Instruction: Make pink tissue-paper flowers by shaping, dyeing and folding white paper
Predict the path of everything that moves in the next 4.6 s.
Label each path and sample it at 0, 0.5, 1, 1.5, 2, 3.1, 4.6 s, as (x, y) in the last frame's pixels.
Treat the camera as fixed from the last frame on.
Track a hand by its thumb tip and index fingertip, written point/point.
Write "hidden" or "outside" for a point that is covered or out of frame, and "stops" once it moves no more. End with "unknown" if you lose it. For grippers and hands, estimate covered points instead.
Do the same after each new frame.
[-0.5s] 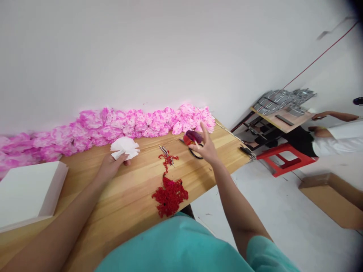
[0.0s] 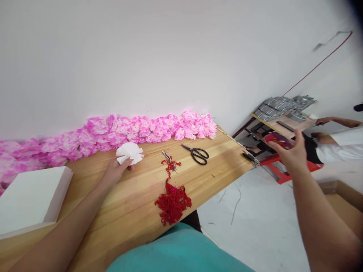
small red dye cup with stick: (236, 147) (273, 149) (180, 162) (151, 170) (150, 171) (185, 155) (185, 159)

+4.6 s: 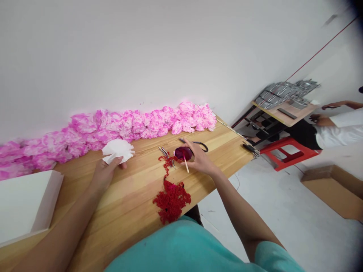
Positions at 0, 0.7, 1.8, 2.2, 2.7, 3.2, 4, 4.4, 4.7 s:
small red dye cup with stick: (183, 154) (163, 160) (152, 169) stops
left hand: (122, 157)/(122, 165) (123, 156)/(124, 165) (127, 158)/(122, 170) (121, 155)/(122, 167) (111, 151)/(121, 163) (125, 156)/(127, 163) (124, 155)/(127, 163) (122, 155)/(124, 159) (121, 154)/(123, 161)
right hand: (180, 164)/(183, 137) (162, 172)/(159, 142) (119, 156)/(126, 152) (124, 153)/(127, 155) (127, 153)/(129, 149) (130, 148)/(129, 150) (128, 151)/(134, 154) (135, 139)/(136, 142) (167, 146)/(165, 150)

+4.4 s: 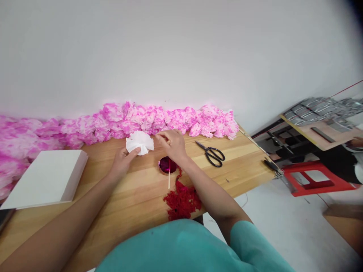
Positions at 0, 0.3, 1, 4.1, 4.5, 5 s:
small red dye cup with stick: (167, 165) (167, 165) (167, 165) (189, 156) (234, 163) (265, 168)
right hand: (156, 135)/(156, 138) (188, 148)/(184, 150) (212, 183)/(209, 185) (245, 169)/(234, 169) unknown

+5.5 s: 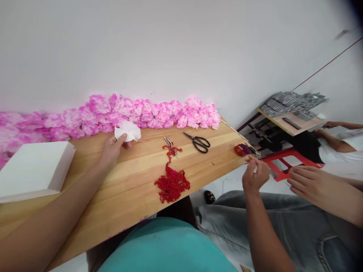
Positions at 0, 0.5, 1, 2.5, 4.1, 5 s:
white tissue-paper flower: (128, 131) (128, 130) (130, 131) (133, 133) (132, 129) (134, 134)
right hand: (253, 160)/(248, 157) (209, 198)/(208, 203) (183, 216)/(186, 226) (137, 133)/(138, 131) unknown

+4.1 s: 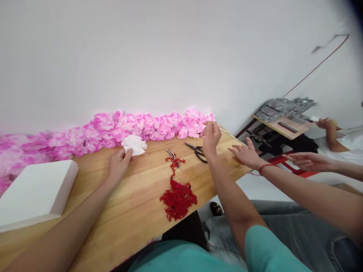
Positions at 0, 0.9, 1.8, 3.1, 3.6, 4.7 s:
left hand: (132, 150)/(131, 158) (136, 153)/(131, 163) (129, 148)/(132, 156) (129, 148)/(139, 160) (129, 147)/(141, 159) (141, 154)/(142, 154)

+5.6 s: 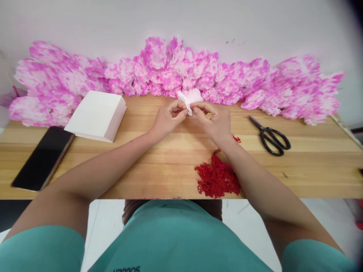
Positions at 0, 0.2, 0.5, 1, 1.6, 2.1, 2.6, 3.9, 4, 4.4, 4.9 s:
white tissue-paper flower: (190, 99) (190, 99) (190, 100) (190, 101) (190, 102) (189, 100) (190, 100) (191, 106) (192, 107) (191, 114) (191, 116)
left hand: (187, 111)/(186, 112) (189, 112)/(186, 113) (188, 113)/(186, 114) (188, 114)/(187, 115) (187, 112)/(187, 114) (188, 112)/(185, 114) (190, 111)/(187, 117) (186, 113)/(183, 123) (188, 114)/(182, 124) (189, 110)/(183, 120) (189, 107)/(183, 120)
right hand: (194, 109)/(188, 108) (191, 112)/(188, 110) (193, 111)/(190, 113) (193, 112)/(190, 115) (193, 112)/(190, 115) (197, 104)/(194, 107) (193, 111)/(187, 112) (203, 103)/(199, 92) (196, 108)/(193, 97) (194, 108)/(189, 109) (196, 107)/(192, 109)

